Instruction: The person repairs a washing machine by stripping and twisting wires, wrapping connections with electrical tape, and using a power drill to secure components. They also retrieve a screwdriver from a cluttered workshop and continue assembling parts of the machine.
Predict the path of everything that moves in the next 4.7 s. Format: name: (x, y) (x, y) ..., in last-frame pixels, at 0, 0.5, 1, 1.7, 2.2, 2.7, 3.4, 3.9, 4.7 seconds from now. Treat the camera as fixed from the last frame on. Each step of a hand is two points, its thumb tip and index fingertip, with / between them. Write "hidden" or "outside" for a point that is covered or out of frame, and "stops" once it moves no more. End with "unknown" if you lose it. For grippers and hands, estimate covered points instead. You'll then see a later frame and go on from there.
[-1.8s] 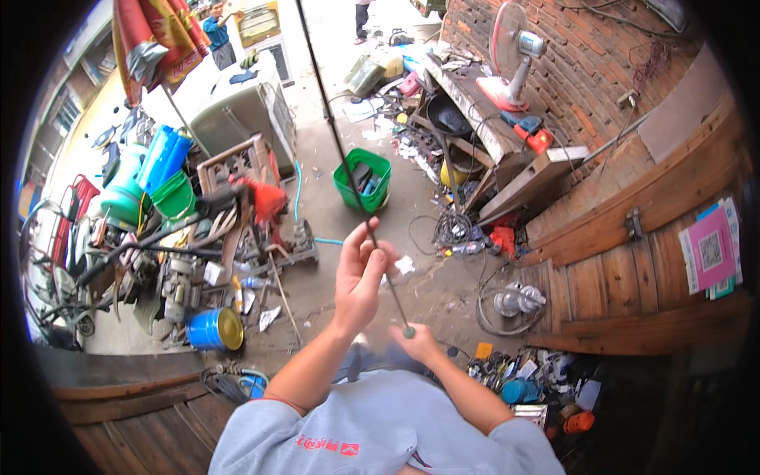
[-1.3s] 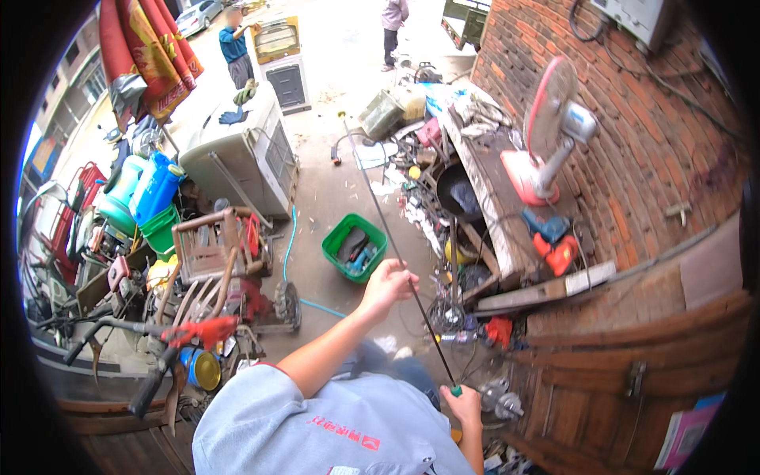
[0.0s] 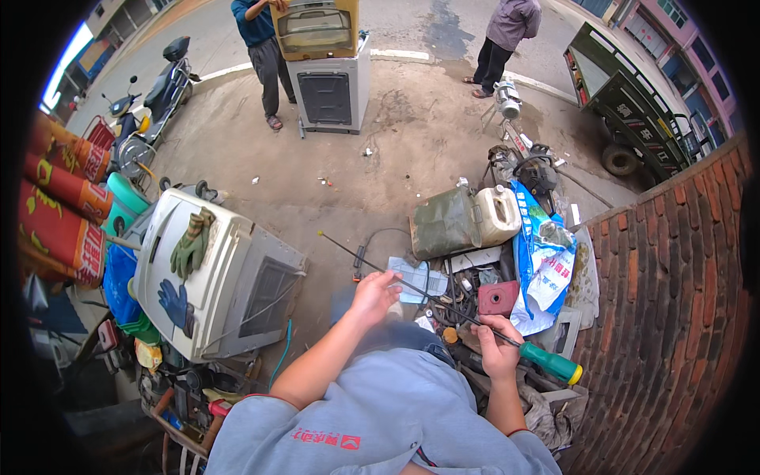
long screwdriver with green and yellow handle: (445, 304) (441, 126) (467, 66) outside outside outside outside (295, 5) (295, 21)
left hand: (389, 270)/(390, 275) (368, 132)/(369, 137) (373, 76)/(374, 79) (378, 30)/(379, 33) (350, 32)/(346, 36) (333, 42)/(318, 46) (335, 37)/(326, 43) (334, 35)/(325, 42) (345, 27)/(350, 28)
right hand: (481, 327)/(480, 320) (463, 133)/(461, 134) (491, 63)/(490, 69) outside outside outside outside unknown

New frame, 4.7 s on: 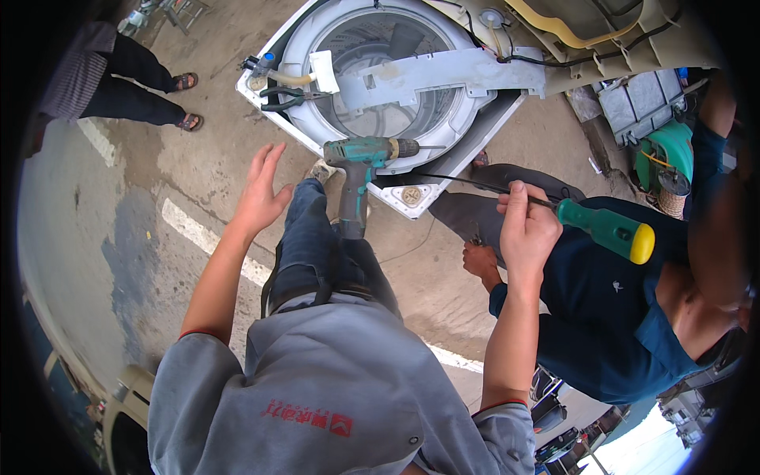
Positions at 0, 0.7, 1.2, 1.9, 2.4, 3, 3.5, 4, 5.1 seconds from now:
long screwdriver with green and yellow handle: (522, 197) (474, 224) (471, 211) (467, 214) (507, 292) (550, 320) (559, 316) (526, 267) (466, 207)
left hand: (287, 188)/(283, 144) (341, 228)/(345, 211) (537, 283)/(551, 242) (508, 279)/(516, 255) (466, 236)/(465, 239) (500, 242)/(516, 261) (471, 203)/(485, 213) (451, 224)/(463, 233) (393, 272)/(399, 276)
right hand: (514, 186)/(506, 199) (458, 200)/(470, 219) (458, 217)/(467, 223) (452, 223)/(470, 199) (522, 339)/(539, 330) outside/(622, 469) (616, 425)/(628, 408) (534, 269)/(547, 270) (456, 201)/(467, 200)

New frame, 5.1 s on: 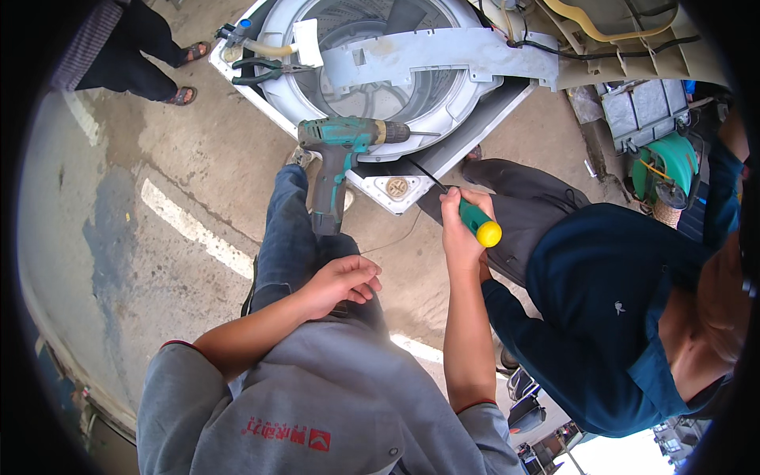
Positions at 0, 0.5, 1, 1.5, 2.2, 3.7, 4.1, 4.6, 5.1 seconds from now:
long screwdriver with green and yellow handle: (457, 202) (449, 192) (443, 186) (431, 178) (446, 174) (419, 172) (428, 167) (424, 175) (432, 178)
left hand: (372, 269)/(378, 274) (370, 271)/(377, 277) (368, 271)/(375, 276) (365, 270)/(371, 276) (360, 272)/(366, 278) (366, 266)/(368, 273) (363, 265)/(367, 272) (357, 264)/(361, 271) (354, 268)/(358, 272)
right hand: (447, 194)/(459, 195) (439, 183)/(449, 185) (428, 173)/(439, 173) (414, 167)/(426, 163) (435, 168)/(448, 165) (415, 176)/(423, 163) (421, 174)/(429, 160) (418, 181)/(421, 165) (423, 182)/(428, 167)

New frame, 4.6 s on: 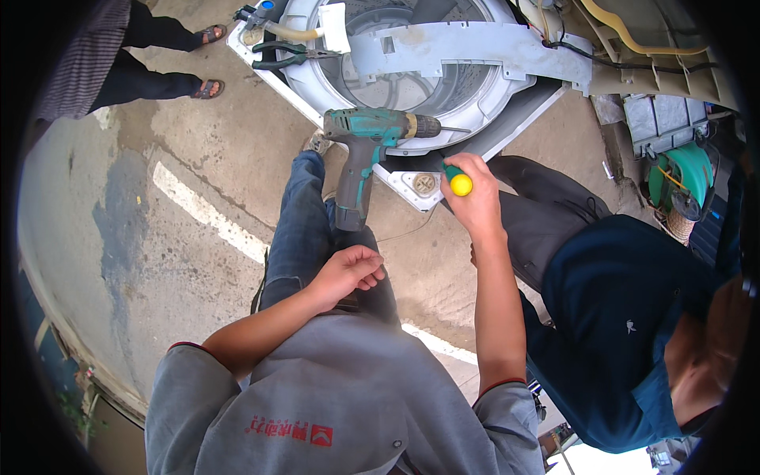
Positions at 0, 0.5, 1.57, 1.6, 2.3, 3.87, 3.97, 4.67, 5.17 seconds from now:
long screwdriver with green and yellow handle: (451, 172) (459, 176) (465, 153) (466, 154) (471, 159) (500, 188) (506, 195) (546, 402) (377, 360)
left hand: (379, 259)/(382, 265) (375, 262)/(379, 267) (369, 267)/(372, 271) (369, 267)/(372, 272) (370, 269)/(372, 273) (375, 277)/(377, 281) (370, 276)/(373, 279) (330, 269)/(334, 273) (310, 321)/(321, 317)
right hand: (445, 178)/(449, 161) (450, 179)/(457, 164) (458, 155)/(470, 147) (459, 155)/(471, 147) (464, 158)/(475, 150) (494, 181)/(506, 171) (501, 199)/(515, 191) outside unknown

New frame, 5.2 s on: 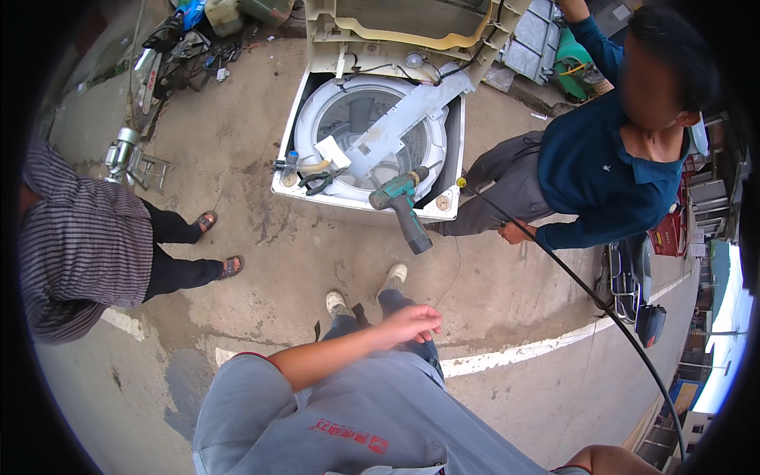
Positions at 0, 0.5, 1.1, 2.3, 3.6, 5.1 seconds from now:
long screwdriver with green and yellow handle: (495, 299) (438, 353) (311, 299) (236, 106) stops
teal cordless drill: (400, 198) (400, 198) (400, 198) (393, 198) (208, 140) (282, 120)
dark-handled needle-nose pliers: (321, 180) (321, 180) (321, 180) (318, 191) (211, 114) (265, 117)
valve part with beige hose and white end: (315, 166) (315, 166) (315, 166) (323, 166) (211, 108) (252, 111)
left hand: (439, 322)/(443, 321) (436, 339)/(462, 323) (302, 283)/(310, 290) (315, 193)/(317, 177) (203, 123)/(198, 121) (241, 138)/(245, 133)

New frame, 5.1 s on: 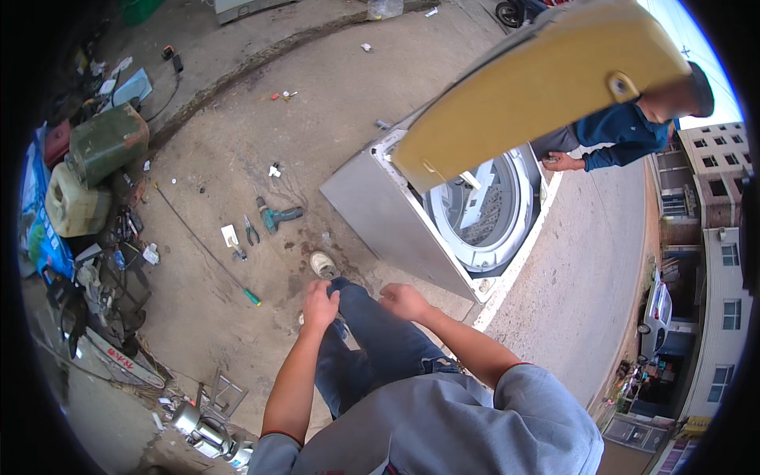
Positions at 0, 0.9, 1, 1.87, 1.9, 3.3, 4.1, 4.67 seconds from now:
left hand: (336, 293)/(327, 284) (464, 299)/(456, 294) (463, 297)/(456, 293) (466, 295)/(468, 291) (464, 296)/(466, 293) (458, 312)/(460, 312) (406, 312)/(404, 307) (271, 296)/(270, 296)
right hand: (382, 301)/(384, 294) (470, 290)/(471, 290) (467, 288)/(469, 289) (495, 267)/(491, 260) (491, 267)/(487, 261) (476, 267)/(472, 267) (445, 294)/(441, 290) (300, 278)/(300, 278)

